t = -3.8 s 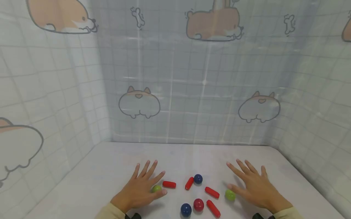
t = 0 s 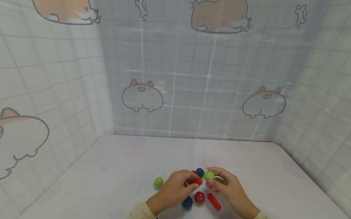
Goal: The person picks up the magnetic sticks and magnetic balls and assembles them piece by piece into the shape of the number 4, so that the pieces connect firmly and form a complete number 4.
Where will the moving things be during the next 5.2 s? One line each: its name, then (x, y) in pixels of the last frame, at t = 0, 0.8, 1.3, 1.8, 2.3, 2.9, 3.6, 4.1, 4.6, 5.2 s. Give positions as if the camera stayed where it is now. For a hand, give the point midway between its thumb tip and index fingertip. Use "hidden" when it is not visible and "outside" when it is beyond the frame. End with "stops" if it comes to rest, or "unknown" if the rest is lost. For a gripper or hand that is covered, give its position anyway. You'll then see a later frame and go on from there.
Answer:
red magnetic stick: (197, 181) (199, 183) (199, 184) (191, 185) (188, 181) (181, 183) (181, 181) (183, 183) stops
green magnetic ball: (209, 176) (207, 177) (204, 176) (194, 171) (189, 167) (180, 169) (180, 169) (181, 171) (181, 172) (183, 174)
red magnetic ball: (200, 197) (200, 197) (200, 197) (200, 197) (200, 197) (200, 197) (199, 195) (200, 191) (201, 188) (200, 187)
left hand: (196, 184) (197, 186) (197, 179) (191, 175) (186, 169) (177, 171) (177, 171) (177, 173) (177, 176) (180, 182)
right hand: (204, 176) (202, 177) (202, 175) (198, 181) (196, 189) (193, 195) (192, 198) (192, 193) (193, 190) (191, 188)

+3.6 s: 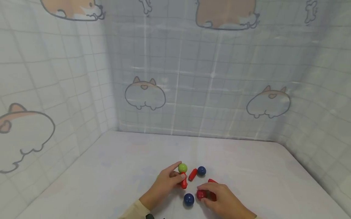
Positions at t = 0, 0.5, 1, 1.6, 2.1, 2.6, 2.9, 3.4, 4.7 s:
green magnetic ball: (183, 168) (184, 170) stops
red magnetic ball: (201, 195) (203, 191) (204, 188) (203, 187) (197, 177) (192, 176) (195, 179) (195, 183) (190, 189)
left hand: (179, 171) (180, 172) (179, 176) (182, 182) (183, 182) (184, 184) (184, 183) (185, 182) (184, 180)
right hand: (194, 198) (195, 193) (196, 190) (194, 188) (190, 176) (187, 174) (190, 177) (190, 183) (183, 189)

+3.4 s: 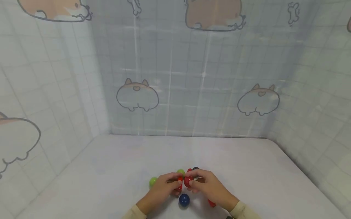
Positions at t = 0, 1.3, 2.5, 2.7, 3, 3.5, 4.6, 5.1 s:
red magnetic stick: (179, 184) (179, 179) (179, 179) (179, 179) (180, 179) (179, 174) stops
red magnetic ball: (188, 181) (183, 187) (182, 191) (182, 191) (182, 190) (182, 187) (180, 186) (178, 186)
left hand: (178, 181) (177, 179) (177, 179) (177, 179) (176, 179) (179, 187) stops
right hand: (183, 181) (177, 187) (175, 192) (175, 192) (174, 191) (176, 188) (193, 177) (198, 186)

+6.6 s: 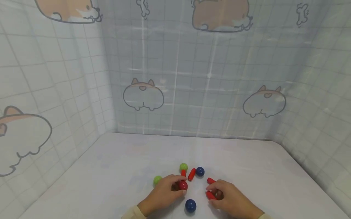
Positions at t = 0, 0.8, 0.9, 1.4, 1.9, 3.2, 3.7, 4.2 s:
red magnetic stick: (211, 196) (210, 196) (210, 196) (208, 193) (207, 191) (202, 188) (196, 185) (192, 186)
right hand: (203, 200) (203, 200) (202, 200) (201, 197) (200, 194) (195, 190) (189, 188) (187, 188)

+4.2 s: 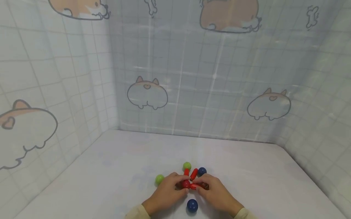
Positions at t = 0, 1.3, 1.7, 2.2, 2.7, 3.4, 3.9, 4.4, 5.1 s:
blue magnetic ball: (192, 205) (192, 205) (192, 205) (192, 205) (192, 205) (195, 204) (203, 198) (208, 192) (208, 188)
right hand: (189, 188) (188, 189) (195, 185) (192, 198) (186, 206) (189, 208) (195, 198) (200, 190) (199, 188)

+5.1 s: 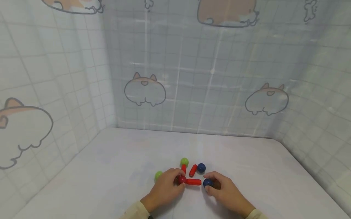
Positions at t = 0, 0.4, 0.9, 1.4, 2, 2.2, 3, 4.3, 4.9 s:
red magnetic stick: (215, 179) (215, 179) (215, 179) (215, 179) (213, 177) (213, 177) (215, 176) (214, 175) (211, 173)
right hand: (198, 184) (198, 185) (199, 184) (212, 174) (209, 178) (208, 179) (209, 175) (210, 172) (207, 171)

